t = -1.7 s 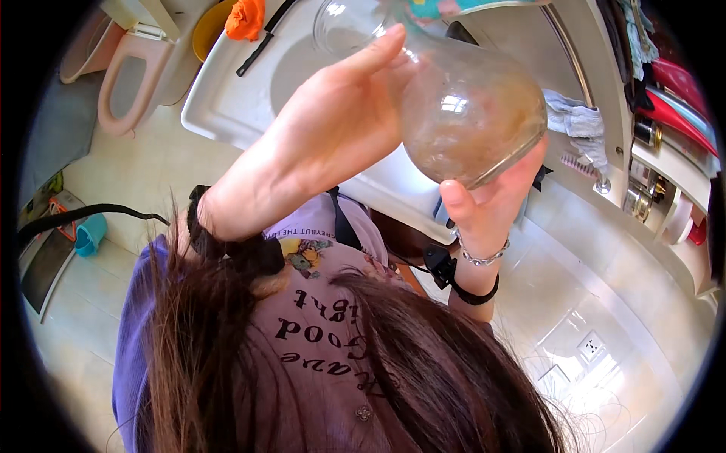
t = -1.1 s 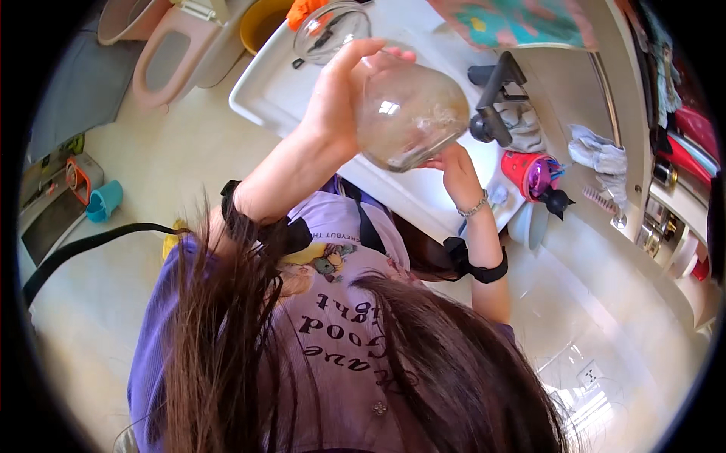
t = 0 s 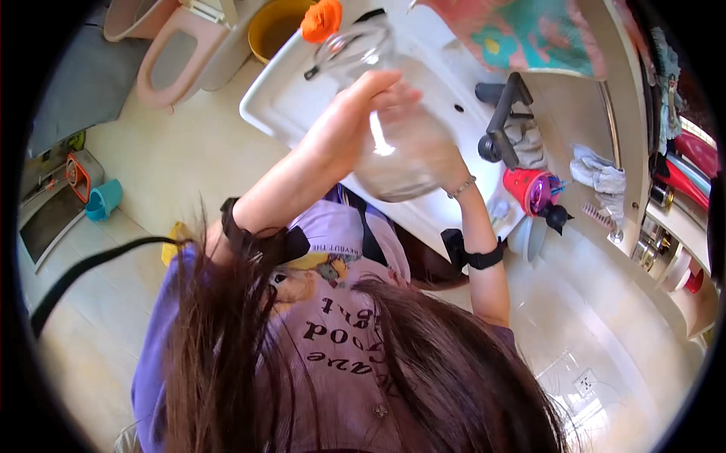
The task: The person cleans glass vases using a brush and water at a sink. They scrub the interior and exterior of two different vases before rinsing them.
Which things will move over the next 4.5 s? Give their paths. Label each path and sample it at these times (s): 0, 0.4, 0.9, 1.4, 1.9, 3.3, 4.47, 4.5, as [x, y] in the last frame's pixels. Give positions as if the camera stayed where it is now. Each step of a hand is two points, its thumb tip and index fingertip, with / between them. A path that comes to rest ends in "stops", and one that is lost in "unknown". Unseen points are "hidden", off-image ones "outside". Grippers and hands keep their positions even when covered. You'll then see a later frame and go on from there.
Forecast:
clear glass vase: [388, 122] [279, 122] [272, 128] [307, 133] [398, 144] [481, 228] [482, 245] [482, 242]
long black cleaning brush: [346, 40] [346, 40] [338, 42] [371, 78] [493, 221] [506, 235] [481, 226] [477, 230]
left hand: [383, 72]/[404, 86] [266, 93]/[280, 96] [259, 99]/[274, 99] [333, 129]/[326, 121] [399, 164]/[396, 139] [443, 268]/[458, 125] [447, 264]/[514, 189] [445, 254]/[510, 181]
right hand: [417, 142]/[415, 141] [335, 58]/[346, 74] [332, 55]/[347, 60] [389, 107]/[395, 101] [526, 226]/[525, 212] [535, 281]/[570, 243] [532, 247]/[541, 231] [534, 243]/[544, 227]

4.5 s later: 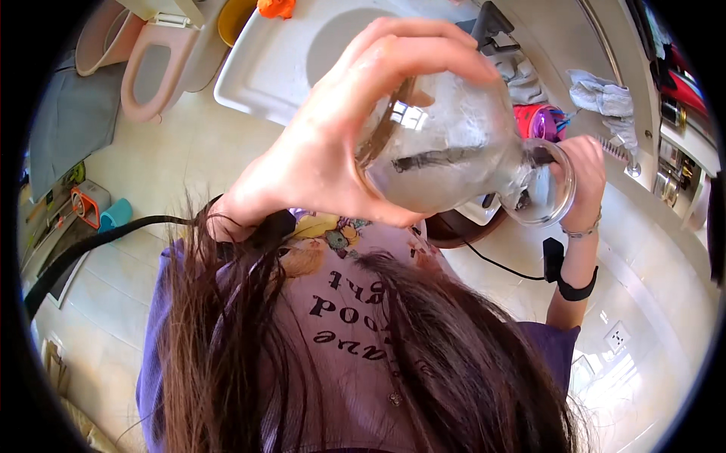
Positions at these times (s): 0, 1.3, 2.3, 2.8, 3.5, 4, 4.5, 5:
clear glass vase: [459, 151] [457, 145] [431, 102] [232, 25] [286, 10] [309, 21] [300, 47] [320, 39]
long black cleaning brush: [467, 155] [460, 137] [471, 131] [342, 94] [305, 108] stops
thin silver-gray brush: hidden hidden hidden hidden [575, 120] [575, 120] [574, 123] [602, 171]
left hand: [425, 179]/[465, 60] [430, 220]/[476, 46] [393, 157]/[401, 20] [197, 60]/[217, 36] [246, 32]/[277, 13] [278, 48]/[303, 25] [271, 80]/[289, 57] [291, 69]/[308, 44]
right hand: [541, 170]/[549, 150] [524, 160]/[535, 151] [517, 159]/[526, 157] [373, 110]/[381, 111] [455, 123]/[450, 123] [555, 110]/[565, 107] [568, 116]/[572, 115] [601, 171]/[605, 166]

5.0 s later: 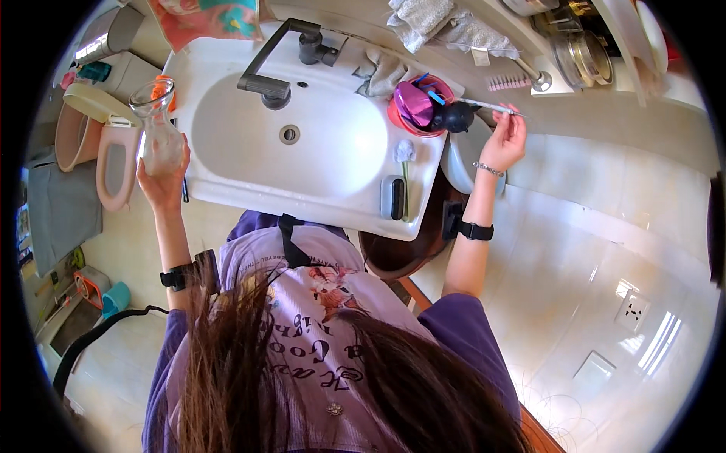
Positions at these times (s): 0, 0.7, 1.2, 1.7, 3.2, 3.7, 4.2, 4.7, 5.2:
clear glass vase: [159, 129] [156, 136] [158, 130] [169, 122] [282, 135] [283, 127] [287, 131] stops
blue-handled paintbrush: hidden hidden [440, 107] [504, 173] hidden hidden hidden hidden hidden
thin silver-gray brush: [488, 106] [445, 77] [445, 77] [445, 77] hidden hidden hidden hidden hidden
dark gray faucet lever: [338, 50] [338, 50] [338, 50] [338, 50] [354, 59] [350, 58] [347, 58] [346, 58] [341, 57]
left hand: [142, 159]/[157, 135] [138, 164]/[154, 142] [140, 159]/[156, 140] [149, 150]/[168, 127] [258, 131]/[283, 128] [257, 123]/[286, 124] [263, 129]/[286, 118] [261, 130]/[286, 118] [265, 132]/[292, 124]
right hand: [506, 113]/[510, 106] [453, 98]/[461, 96] [441, 115]/[442, 115] [573, 204]/[548, 198] [359, 65]/[365, 62] [359, 66]/[363, 64] [358, 66]/[363, 65] [359, 67]/[362, 62] [355, 65]/[363, 74]

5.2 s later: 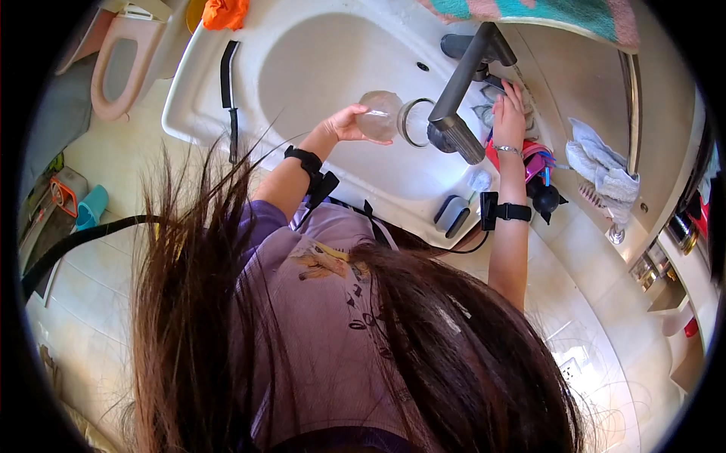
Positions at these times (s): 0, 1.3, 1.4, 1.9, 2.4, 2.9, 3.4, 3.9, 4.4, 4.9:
clear glass vase: [395, 119] [384, 113] [372, 117] [296, 129] [345, 264] [328, 365] [311, 369] [314, 365] [299, 361] [294, 369]
blue-handled paintbrush: hidden [503, 121] [507, 137] [466, 216] [381, 272] [416, 281] [441, 260] [418, 329] [442, 287] [476, 254]
left hand: [367, 107]/[393, 103] [353, 100]/[378, 96] [341, 102]/[367, 98] [239, 132]/[284, 88] [236, 285]/[315, 171] [288, 400]/[299, 243] [290, 400]/[271, 244] [289, 391]/[273, 227] [285, 392]/[257, 223] [285, 400]/[250, 232]
right hand: [502, 97]/[498, 103] [534, 91]/[518, 90] [538, 109]/[526, 114] [560, 301]/[532, 270] [503, 318]/[486, 309] [488, 342]/[494, 328] [505, 350]/[510, 315] [497, 379]/[518, 327] [513, 381]/[529, 319] [542, 364]/[546, 321]

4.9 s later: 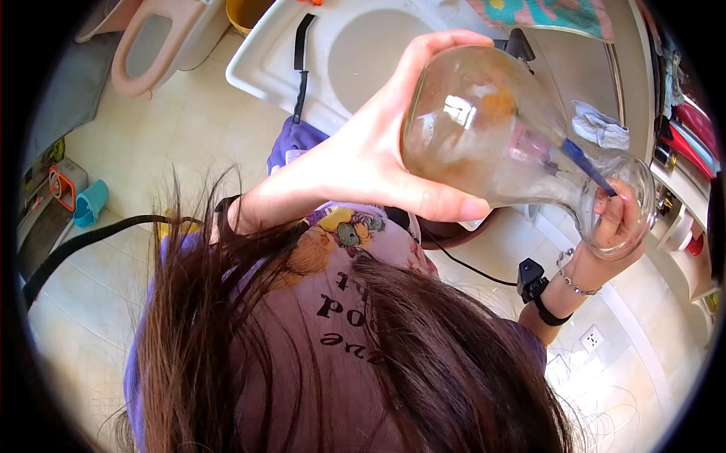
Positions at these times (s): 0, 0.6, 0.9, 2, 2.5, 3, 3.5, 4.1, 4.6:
clear glass vase: [514, 142] [522, 133] [527, 138] [520, 100] [518, 112] [508, 117] [515, 128] [359, 30] [340, 35]
blue-handled paintbrush: [552, 138] [560, 163] [557, 193] [551, 128] [519, 146] [515, 135] [516, 151] [454, 118] [315, 106]
left hand: [482, 219]/[485, 46] [473, 229]/[494, 28] [498, 215]/[497, 43] [481, 174]/[464, 8] [489, 150]/[483, 38] [484, 155]/[477, 40] [489, 171]/[483, 52] [267, 35]/[331, 18] [269, 47]/[302, 17]
right hand: [619, 190]/[603, 187] [622, 195]/[602, 183] [629, 199]/[615, 185] [608, 156]/[600, 147] [588, 177]/[586, 162] [554, 169]/[542, 154] [562, 181]/[559, 162] [478, 151]/[474, 139] [320, 90]/[323, 84]

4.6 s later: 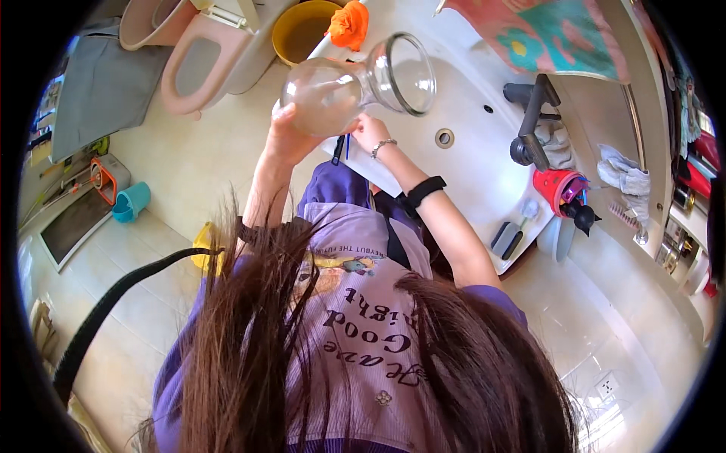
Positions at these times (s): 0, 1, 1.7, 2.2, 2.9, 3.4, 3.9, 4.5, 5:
clear glass vase: [354, 88] [421, 174] [448, 157] [448, 167] [487, 154] [376, 73] [343, 69] [407, 121] [476, 184]
blue-handled paintbrush: [348, 142] [356, 118] [356, 118] [356, 118] [356, 118] [356, 118] [362, 113] [541, 245] [479, 326]
left hand: [287, 104]/[322, 69] [379, 192]/[401, 108] [396, 140]/[423, 120] [389, 103]/[451, 148] [414, 124]/[467, 125] [310, 63]/[367, 57] [274, 81]/[323, 64] [338, 92]/[387, 89] [413, 160]/[458, 158]
right hand: [352, 128]/[355, 122] [450, 215]/[417, 178] [504, 202]/[479, 183] [483, 243]/[485, 218] [541, 177]/[539, 165] [424, 140]/[422, 134] [360, 118]/[368, 116] [558, 199]/[551, 169] [551, 215]/[536, 208]

